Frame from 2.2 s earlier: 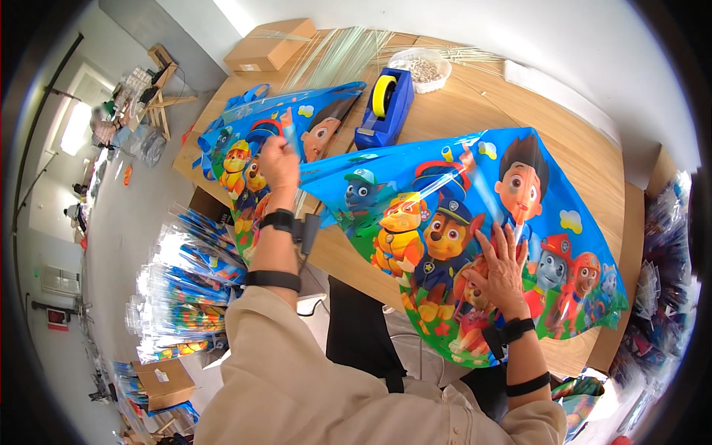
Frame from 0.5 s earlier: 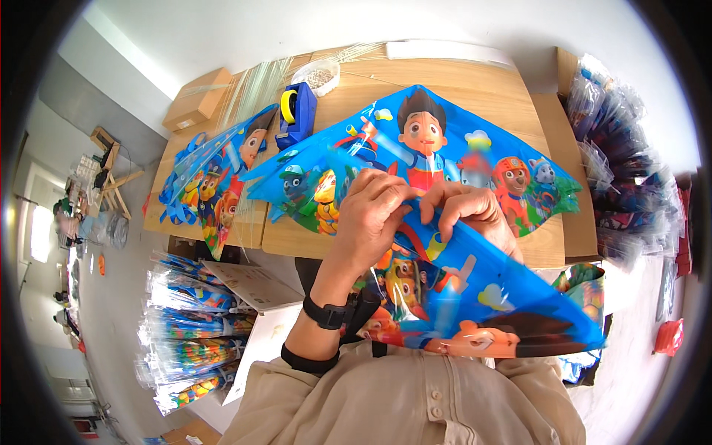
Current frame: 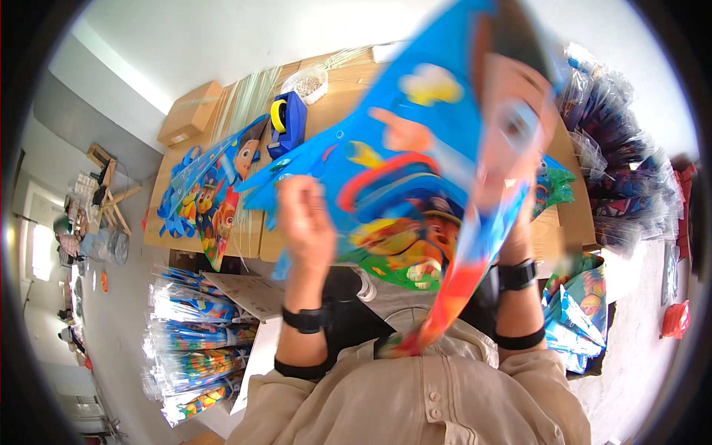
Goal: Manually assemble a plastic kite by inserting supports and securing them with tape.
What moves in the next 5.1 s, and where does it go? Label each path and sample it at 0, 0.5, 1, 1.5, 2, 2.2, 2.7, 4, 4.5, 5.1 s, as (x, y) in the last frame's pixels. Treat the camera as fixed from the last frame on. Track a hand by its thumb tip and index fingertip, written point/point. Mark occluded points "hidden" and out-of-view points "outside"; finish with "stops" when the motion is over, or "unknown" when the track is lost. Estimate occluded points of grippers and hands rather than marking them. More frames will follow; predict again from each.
blue cartoon-print plastic kite: (445, 178) (421, 219) (407, 189) (407, 152) stops
blue cartoon-print plastic kite: (218, 191) (218, 191) (218, 191) (212, 180) (207, 167) (180, 165) (360, 230) (410, 245) (421, 241) (447, 246)
left hand: (316, 187)/(312, 181) (301, 170)/(297, 170) (323, 146)/(321, 146) (242, 182)/(232, 186) (206, 175)/(207, 177) (183, 175)/(184, 175) (388, 279)/(383, 267) (371, 225)/(370, 215) (382, 241)/(363, 221) (409, 236)/(394, 233)
right hand: (503, 157)/(496, 155) (515, 150)/(523, 149) (411, 196)/(412, 160) (400, 213)/(397, 180) (401, 213)/(399, 180) (399, 212)/(398, 179) (405, 209)/(396, 193) (394, 238)/(380, 211) (429, 270)/(391, 191) (446, 280)/(413, 204)

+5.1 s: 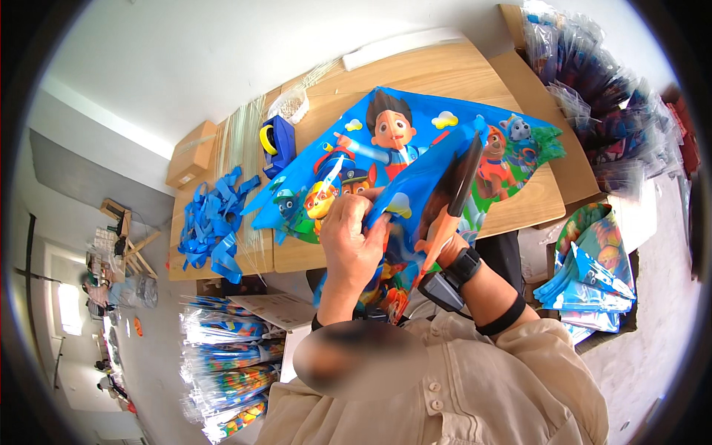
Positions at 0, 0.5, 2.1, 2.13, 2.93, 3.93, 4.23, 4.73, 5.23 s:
blue cartoon-print plastic kite: (421, 217) (352, 210) (403, 173) (404, 173) (399, 180) hidden hidden hidden hidden
left hand: (386, 216)/(367, 214) (316, 201)/(305, 183) (400, 163)/(388, 135) (398, 163)/(388, 135) (328, 165)/(318, 147) (327, 176)/(313, 175) (349, 188)/(336, 182) (312, 192)/(302, 175) (336, 201)/(330, 188)
right hand: (422, 247)/(383, 186) (355, 202)/(358, 198) (438, 156)/(429, 130) (436, 163)/(427, 136) (488, 140)/(483, 102) (487, 138)/(484, 125) (486, 138)/(484, 125) (492, 141)/(483, 129) (490, 143)/(484, 129)

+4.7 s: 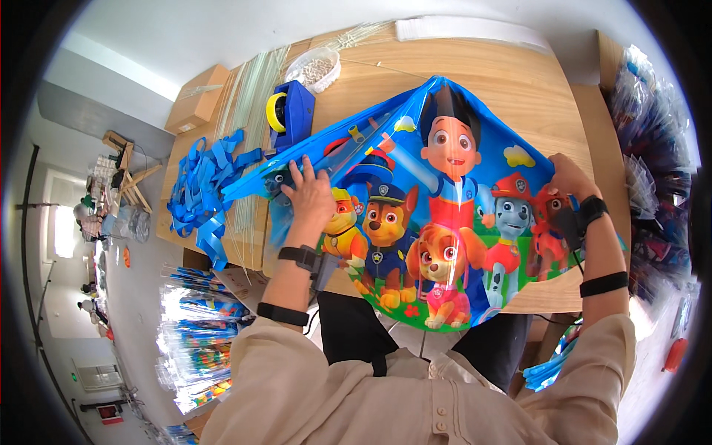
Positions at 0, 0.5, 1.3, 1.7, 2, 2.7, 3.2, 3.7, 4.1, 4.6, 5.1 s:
left hand: (325, 190)/(316, 165) (352, 209)/(348, 188) (331, 164)/(332, 157) (344, 181)/(341, 165) (344, 170)/(338, 148) (330, 150)/(341, 132) (329, 162)/(347, 144) (352, 187)/(354, 169) (331, 162)/(336, 147) (325, 161)/(320, 135) (327, 166)/(330, 151)
right hand: (554, 194)/(548, 172) (549, 192)/(547, 171) (551, 187)/(548, 173) (548, 193)/(547, 171) (550, 191)/(546, 173) (550, 188)/(547, 177) (555, 193)/(551, 169) (552, 189)/(551, 171) (552, 187)/(551, 169) (550, 192)/(559, 179) (559, 202)/(565, 184)

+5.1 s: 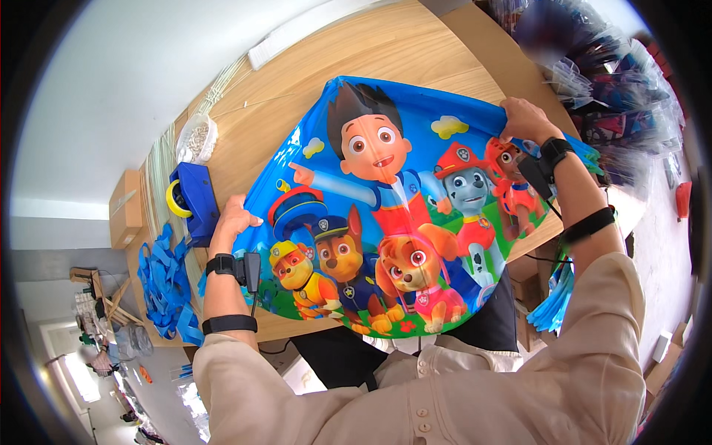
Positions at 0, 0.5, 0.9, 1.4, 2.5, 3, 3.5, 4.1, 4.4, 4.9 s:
stack of blue cartoon-print kites: (387, 211) (379, 214) (375, 218) (410, 205) (413, 185) (405, 186) stops
left hand: (260, 223)/(257, 205) (264, 217)/(257, 201) (264, 214)/(256, 200) (284, 219)/(282, 204) (348, 287)/(322, 261) (319, 299)/(286, 279) (295, 302)/(271, 286) (302, 305)/(279, 286) stops
right hand: (508, 142)/(507, 120) (509, 205)/(502, 169) (466, 216)/(477, 183) (522, 165)/(533, 147) (417, 265)/(415, 227) (321, 275)/(303, 252) (327, 283)/(315, 254) (408, 313)/(406, 309) (420, 318)/(418, 315) (427, 330)/(422, 327)

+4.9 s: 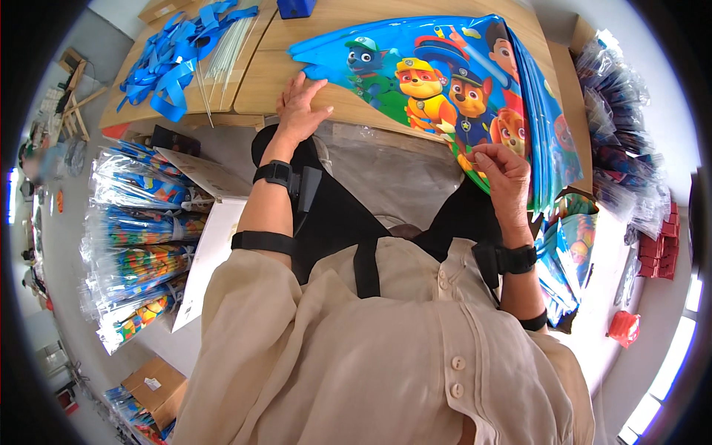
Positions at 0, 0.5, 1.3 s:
right hand: (479, 155)/(474, 152) (468, 173)/(465, 170) (464, 175)/(463, 172)

